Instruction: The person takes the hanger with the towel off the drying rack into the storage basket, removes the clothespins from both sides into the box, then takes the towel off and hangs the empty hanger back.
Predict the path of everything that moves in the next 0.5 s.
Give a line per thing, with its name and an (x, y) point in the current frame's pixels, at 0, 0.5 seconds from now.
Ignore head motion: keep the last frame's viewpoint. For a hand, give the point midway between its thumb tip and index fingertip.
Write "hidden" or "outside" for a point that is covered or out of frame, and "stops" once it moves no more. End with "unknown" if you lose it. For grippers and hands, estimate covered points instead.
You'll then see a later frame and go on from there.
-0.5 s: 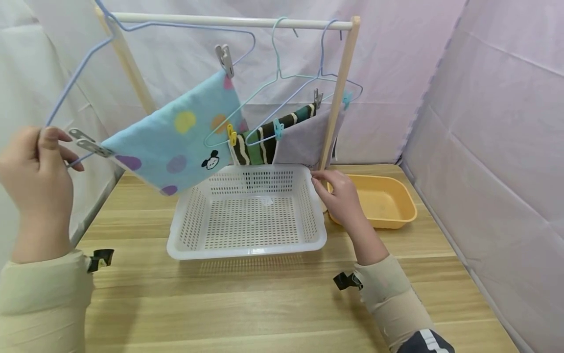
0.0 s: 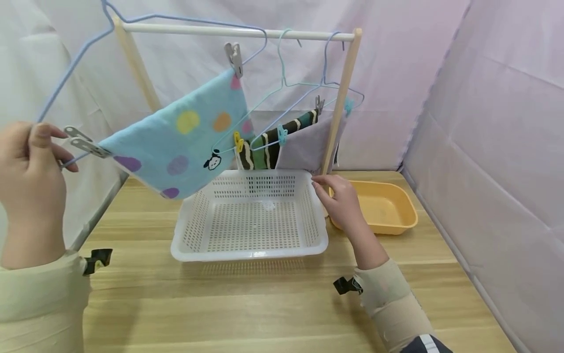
blue wire hanger: (116, 22) outside
gray clothespin: (234, 58) (234, 40)
gray clothespin: (87, 143) (75, 139)
left hand: (49, 126) (30, 117)

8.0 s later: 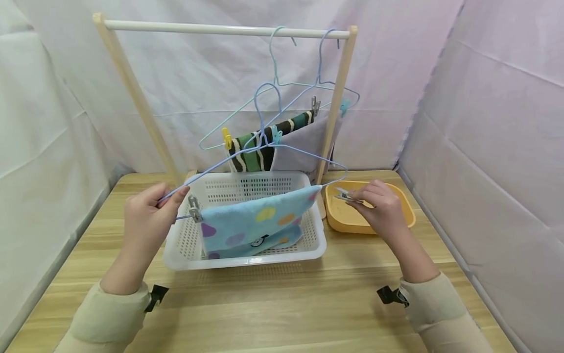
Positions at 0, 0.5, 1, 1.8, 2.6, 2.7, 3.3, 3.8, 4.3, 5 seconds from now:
blue wire hanger: (264, 143) (264, 143) (266, 145) (273, 149) (274, 146) (274, 146) (275, 145) (277, 148) (283, 150) (288, 153)
gray clothespin: (345, 196) (344, 201) (343, 206) stops
gray clothespin: (195, 209) (194, 210) (197, 211) (203, 214) (209, 211) (209, 211) (213, 212) (215, 214) (220, 214) (223, 216)
left hand: (171, 204) (172, 203) (175, 204) (182, 206) (189, 204) (189, 203) (193, 203) (195, 204) (200, 206) (205, 208)
right hand: (349, 201) (350, 203) (349, 207) (346, 208) (351, 203) (350, 202) (342, 198) (333, 197) (313, 201) (286, 204)

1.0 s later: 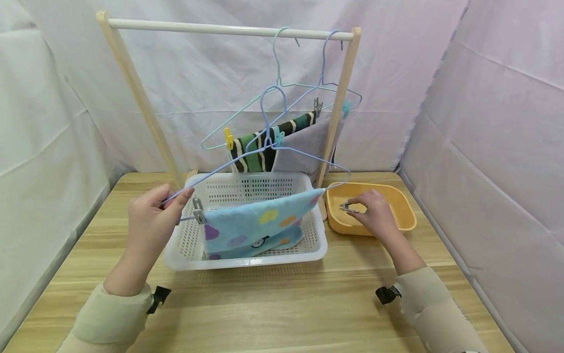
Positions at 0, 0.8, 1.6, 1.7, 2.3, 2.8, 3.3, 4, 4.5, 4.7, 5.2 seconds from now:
blue wire hanger: (269, 146) (276, 150) (276, 147) (277, 147) (277, 146) (280, 149) (286, 151) (291, 154) (295, 156) (297, 157) (302, 161)
light blue polka-dot towel: (259, 225) (261, 227) (264, 225) (264, 226) (265, 224) (266, 225) (267, 227) (263, 230) (256, 232) (254, 233) (251, 240)
gray clothespin: (199, 211) (205, 214) (211, 211) (211, 211) (215, 212) (217, 214) (222, 214) (225, 217) (229, 217) (230, 218) (235, 219)
left hand: (177, 204) (184, 206) (191, 204) (191, 203) (195, 203) (197, 204) (202, 206) (207, 208) (212, 209) (213, 210) (217, 211)
right hand: (350, 208) (348, 209) (352, 205) (352, 204) (343, 199) (334, 199) (315, 202) (289, 205) (266, 210) (258, 213) (241, 218)

